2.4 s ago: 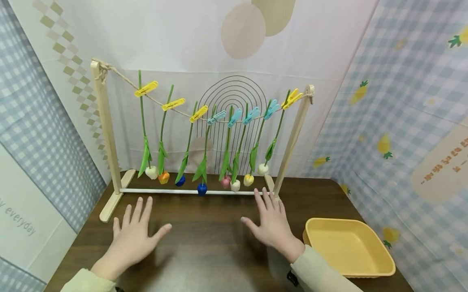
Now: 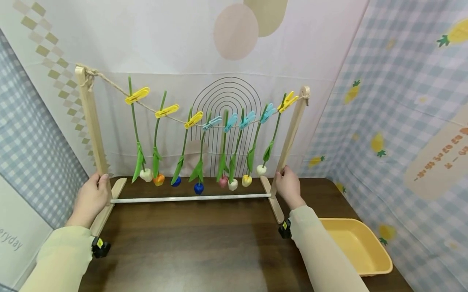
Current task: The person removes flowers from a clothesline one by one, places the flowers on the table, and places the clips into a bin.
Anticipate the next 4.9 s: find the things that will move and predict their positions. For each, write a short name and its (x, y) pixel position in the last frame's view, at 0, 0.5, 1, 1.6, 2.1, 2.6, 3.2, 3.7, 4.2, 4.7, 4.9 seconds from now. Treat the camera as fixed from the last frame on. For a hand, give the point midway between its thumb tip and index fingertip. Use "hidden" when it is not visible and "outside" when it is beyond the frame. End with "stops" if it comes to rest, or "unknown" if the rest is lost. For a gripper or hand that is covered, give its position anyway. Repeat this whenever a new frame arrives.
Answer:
yellow clothespin: (288, 101) (292, 104) (294, 106) (295, 105) (294, 106) (294, 107) (296, 110) stops
light blue clothespin: (268, 113) (272, 115) (273, 117) (273, 117) (272, 119) stops
light blue clothespin: (247, 120) (251, 122) (252, 124) (251, 124) (251, 125) stops

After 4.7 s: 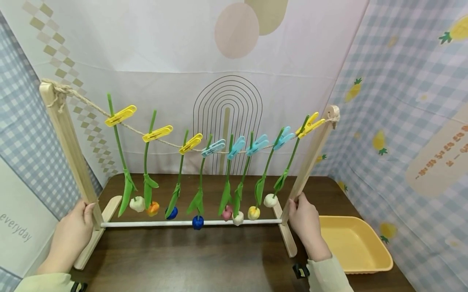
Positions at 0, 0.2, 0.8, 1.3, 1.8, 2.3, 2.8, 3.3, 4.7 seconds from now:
left hand: (93, 209) (94, 207) (93, 209) (94, 210) (93, 204) (148, 211) (198, 213) (226, 213) (298, 161)
right hand: (293, 201) (293, 201) (293, 201) (293, 201) (305, 194) (332, 171) (333, 141) (323, 130) (318, 116)

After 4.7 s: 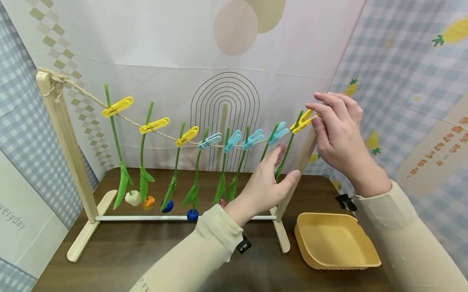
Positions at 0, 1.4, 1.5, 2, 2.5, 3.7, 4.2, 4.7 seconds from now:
white tulip: (282, 163) (285, 168) (285, 168) (274, 175) (261, 191) (136, 259) (128, 263) (125, 268)
yellow clothespin: (303, 122) (305, 124) (310, 120) (320, 124) (308, 149) (322, 214) (322, 225) (319, 229)
left hand: (292, 156) (292, 156) (292, 158) (282, 169) (273, 183) (179, 250) (167, 264) (164, 269)
right hand: (312, 112) (316, 116) (322, 112) (330, 123) (314, 149) (325, 214) (326, 225) (322, 229)

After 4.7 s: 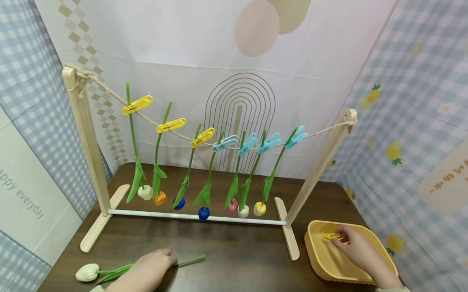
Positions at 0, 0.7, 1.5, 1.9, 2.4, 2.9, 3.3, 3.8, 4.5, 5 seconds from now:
yellow clothespin: (332, 237) (333, 244) (336, 249) stops
yellow tulip: (273, 173) (273, 173) (273, 173) (273, 173) (273, 173) (273, 173) (273, 173) (273, 173) (278, 178) (277, 185)
light blue clothespin: (295, 137) (295, 137) (295, 137) (295, 137) (295, 137) (295, 137) (295, 137) (297, 136) (297, 143) (297, 147)
left hand: (173, 267) (172, 269) (187, 268) (209, 251) (237, 230) (263, 209) (280, 191) (286, 169) (289, 163) (289, 166)
right hand: (333, 236) (336, 246) (333, 234) (327, 214) (323, 188) (315, 159) (308, 139) (305, 128) (305, 137) (307, 141)

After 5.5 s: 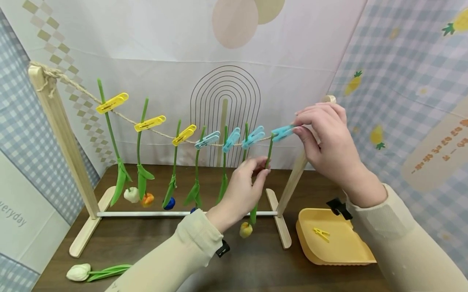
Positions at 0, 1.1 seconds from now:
yellow tulip: (261, 185) (243, 198)
light blue clothespin: (282, 133) (285, 145)
left hand: (270, 166) (257, 180)
right hand: (296, 126) (293, 147)

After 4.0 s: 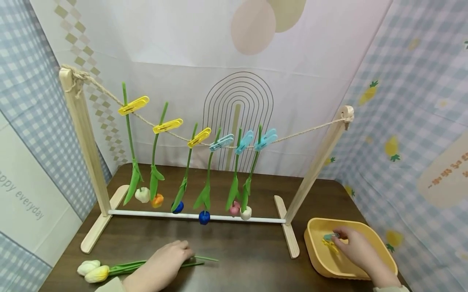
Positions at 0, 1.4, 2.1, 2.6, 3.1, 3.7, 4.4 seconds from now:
yellow tulip: (150, 264) (144, 267) (120, 272) stops
left hand: (190, 259) (192, 262) (222, 227) (242, 204) (258, 188) (264, 171) (262, 168)
right hand: (332, 234) (333, 232) (309, 198) (300, 169) (281, 143) (272, 133) (273, 139)

